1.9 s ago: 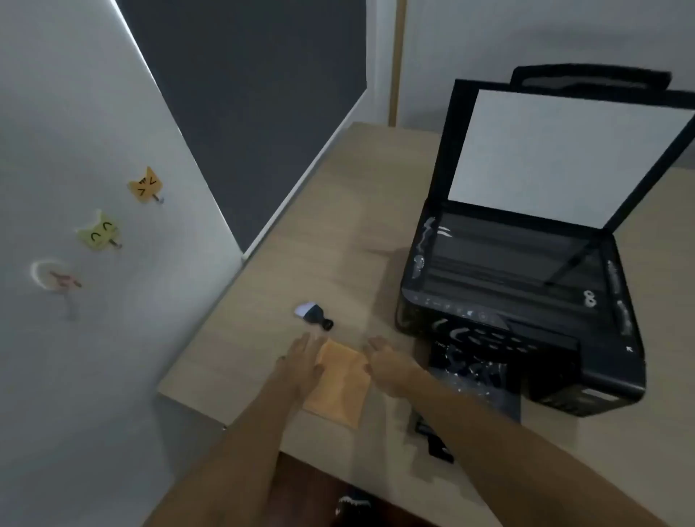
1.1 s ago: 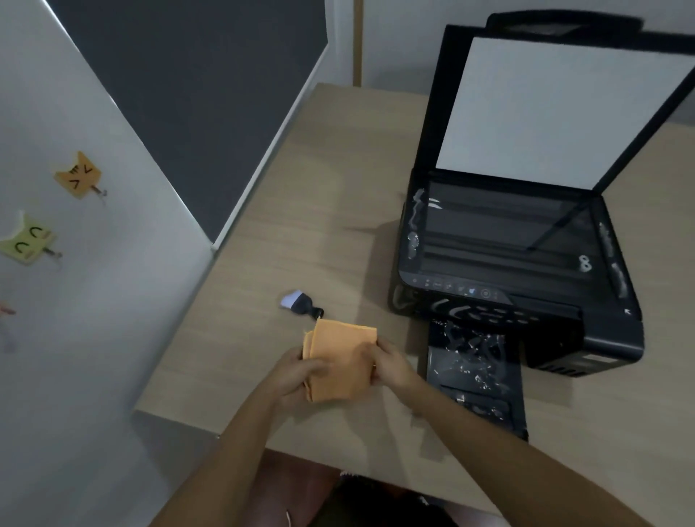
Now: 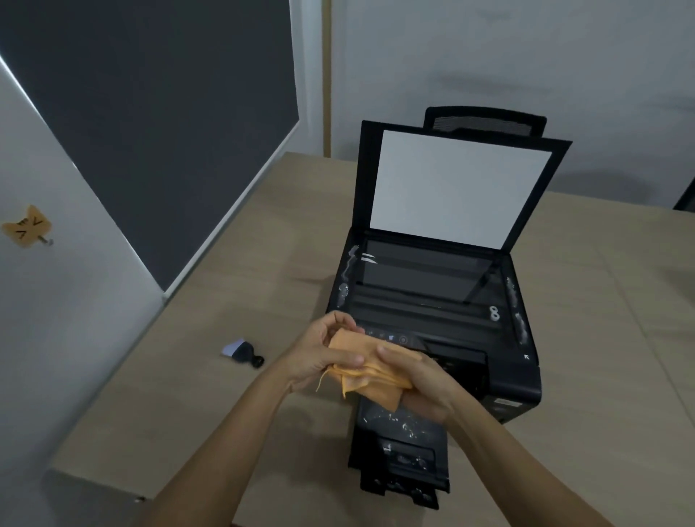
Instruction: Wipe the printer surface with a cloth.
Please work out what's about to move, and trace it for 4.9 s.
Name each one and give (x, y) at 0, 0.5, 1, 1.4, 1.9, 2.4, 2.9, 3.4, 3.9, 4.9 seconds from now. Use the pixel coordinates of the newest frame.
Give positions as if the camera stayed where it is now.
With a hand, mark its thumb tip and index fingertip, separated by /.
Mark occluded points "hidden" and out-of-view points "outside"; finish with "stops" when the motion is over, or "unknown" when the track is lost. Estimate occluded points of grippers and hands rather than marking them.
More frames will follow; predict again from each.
orange cloth: (367, 368) (376, 219) (360, 237) (362, 235) (359, 243) (340, 271) (330, 295) (338, 312) (411, 325) (459, 344)
left hand: (363, 364)/(357, 332) (343, 332)/(319, 289) (347, 333)/(332, 286) (346, 336)/(331, 289) (348, 335)/(331, 290) (344, 337)/(329, 292) (342, 341)/(333, 294) (343, 340)/(327, 296) (343, 334)/(330, 293) (359, 323)/(330, 293)
right hand: (377, 349)/(363, 352) (388, 227)/(389, 217) (334, 255)/(348, 235) (336, 249)/(351, 231) (336, 260)/(347, 241) (346, 296)/(342, 270) (344, 326)/(329, 290) (361, 330)/(337, 306) (431, 369)/(405, 323) (466, 364)/(457, 348)

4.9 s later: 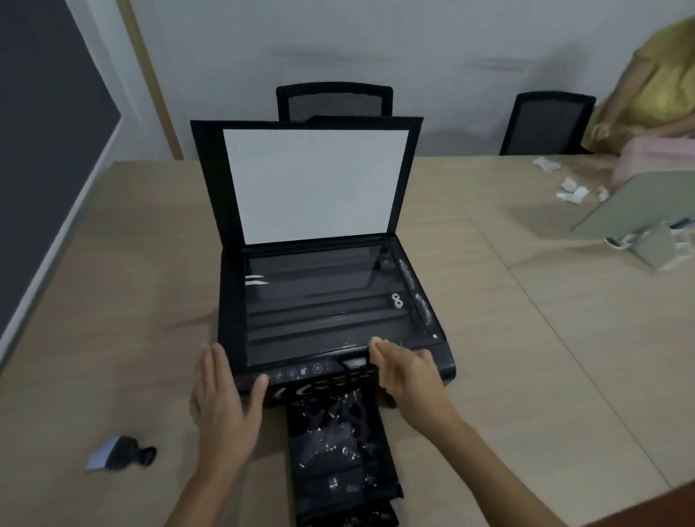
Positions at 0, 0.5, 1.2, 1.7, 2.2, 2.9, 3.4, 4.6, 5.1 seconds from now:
orange cloth: (377, 352) (430, 346) (397, 253) (404, 280) (400, 272) (416, 305) (433, 342) (437, 373) (340, 427)
left hand: (264, 374)/(217, 346) (398, 405)/(389, 360) (412, 406)/(401, 356) (410, 411)/(401, 360) (412, 410)/(402, 359) (414, 403)/(401, 354) (410, 415)/(402, 351) (384, 396)/(403, 340) (317, 416)/(327, 400)
right hand: (389, 371)/(376, 356) (436, 379)/(434, 346) (411, 244)/(400, 240) (416, 293)/(409, 281) (412, 290)/(404, 270) (430, 329)/(417, 301) (446, 378)/(434, 342) (446, 410)/(430, 370) (398, 421)/(347, 413)

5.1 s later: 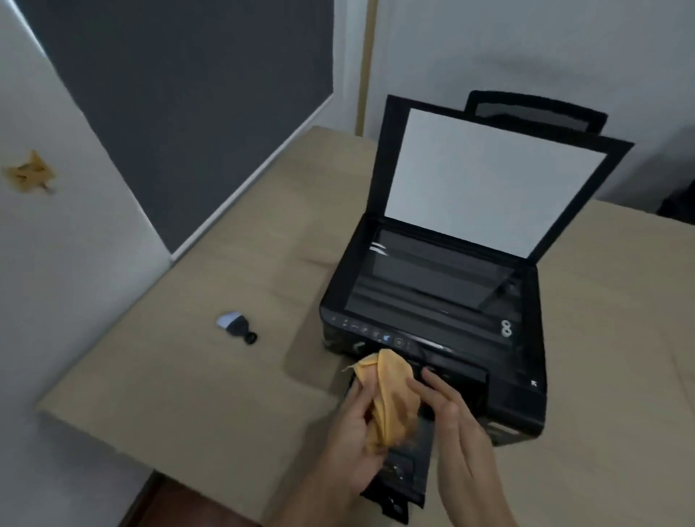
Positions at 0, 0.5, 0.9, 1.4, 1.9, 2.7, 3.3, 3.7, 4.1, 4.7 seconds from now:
orange cloth: (389, 398) (320, 322) (322, 330) (321, 322) (428, 363) (316, 328) (470, 375) (338, 331) (399, 387) (471, 440)
left hand: (374, 375)/(388, 371) (298, 307)/(321, 303) (304, 319)/(326, 331) (309, 314)/(323, 312) (407, 346)/(380, 353) (314, 328)/(320, 315) (420, 363)/(461, 359) (309, 311)/(322, 301) (370, 367)/(356, 364) (444, 407)/(455, 413)
right hand: (446, 401)/(402, 378) (533, 350)/(550, 351) (525, 347)/(542, 349) (517, 347)/(534, 347) (524, 351)/(535, 348) (518, 348)/(532, 346) stops

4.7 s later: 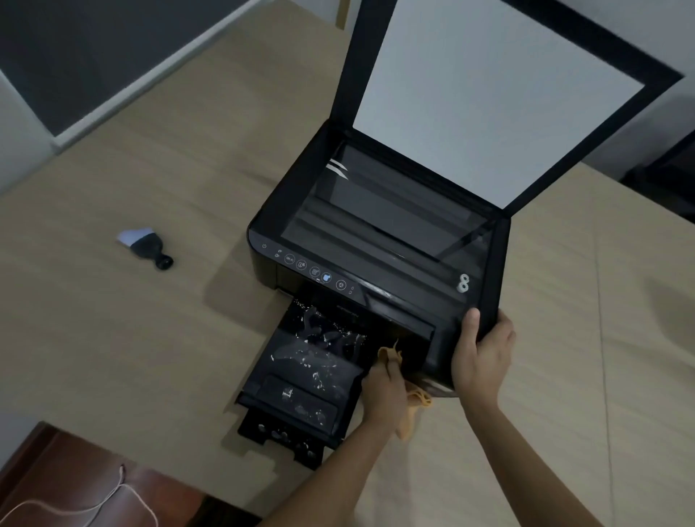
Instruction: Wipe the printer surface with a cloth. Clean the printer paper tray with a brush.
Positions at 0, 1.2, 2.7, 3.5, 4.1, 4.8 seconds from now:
orange cloth: (408, 396) (432, 395) (271, 256) (266, 287) (188, 323) (68, 333)
left hand: (387, 361)/(397, 367) (403, 360)/(426, 359) (232, 219)/(250, 218) (252, 235)/(274, 248) (155, 276)/(198, 282) (55, 348)/(83, 315)
right hand: (478, 312)/(497, 307) (478, 315)/(495, 310) (476, 314)/(492, 305) (474, 315)/(492, 309) (227, 344)/(246, 284) (51, 306)/(31, 297)

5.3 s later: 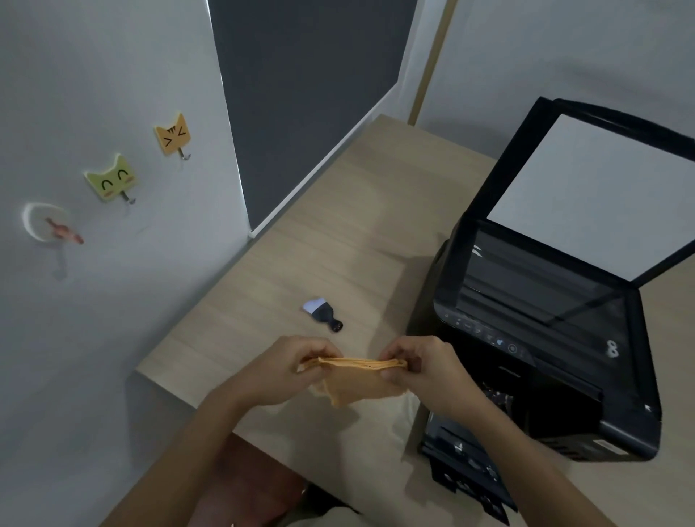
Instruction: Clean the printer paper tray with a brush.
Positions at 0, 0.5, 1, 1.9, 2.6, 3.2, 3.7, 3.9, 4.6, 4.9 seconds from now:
orange cloth: (358, 379) (331, 392) (324, 371) (312, 371) stops
small black brush with white bristles: (323, 313) (323, 313) (323, 313) (367, 327) (456, 472) (539, 486) (534, 518) (555, 482) (547, 466) (435, 414)
left hand: (325, 365)/(343, 364) (317, 398)/(324, 378) (281, 415)/(300, 371) (315, 399)/(304, 361) (420, 438)/(430, 453) (419, 441)/(419, 452) (422, 460)/(432, 457) (426, 461)/(436, 456) (425, 461)/(437, 456) (408, 450)/(429, 461)
right hand: (382, 375)/(378, 367) (357, 420)/(354, 385) (320, 417)/(339, 407) (384, 334)/(380, 337) (466, 469)/(472, 486) (542, 479)/(546, 500) (537, 510)/outside (561, 477)/(575, 503) (556, 467)/(553, 483) (446, 408)/(443, 417)

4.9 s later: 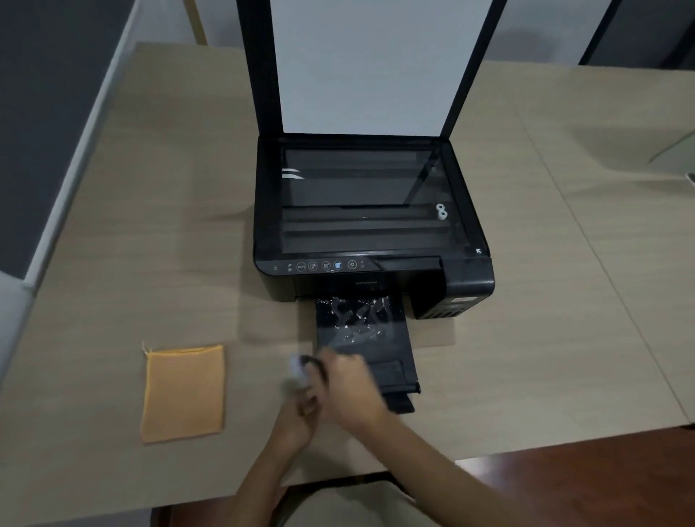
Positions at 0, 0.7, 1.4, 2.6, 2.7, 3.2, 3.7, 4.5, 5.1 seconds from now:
small black brush with white bristles: (308, 368) (331, 380) (299, 363) (406, 308) (347, 311) (324, 308) (325, 300) (309, 333) (396, 308)
left hand: (317, 401)/(333, 402) (333, 401)/(342, 395) (331, 394)/(329, 393) (339, 394)/(340, 395) (340, 395)/(341, 398) (339, 393)/(343, 395) (336, 393)/(336, 406) (337, 397)/(338, 404) (337, 397)/(341, 389)
right hand: (313, 360)/(319, 365) (327, 360)/(342, 366) (306, 354)/(314, 361) (415, 306)/(418, 317) (355, 321)/(355, 328) (326, 318)/(329, 323) (325, 303)/(334, 307) (324, 335)/(315, 328) (402, 310)/(403, 314)

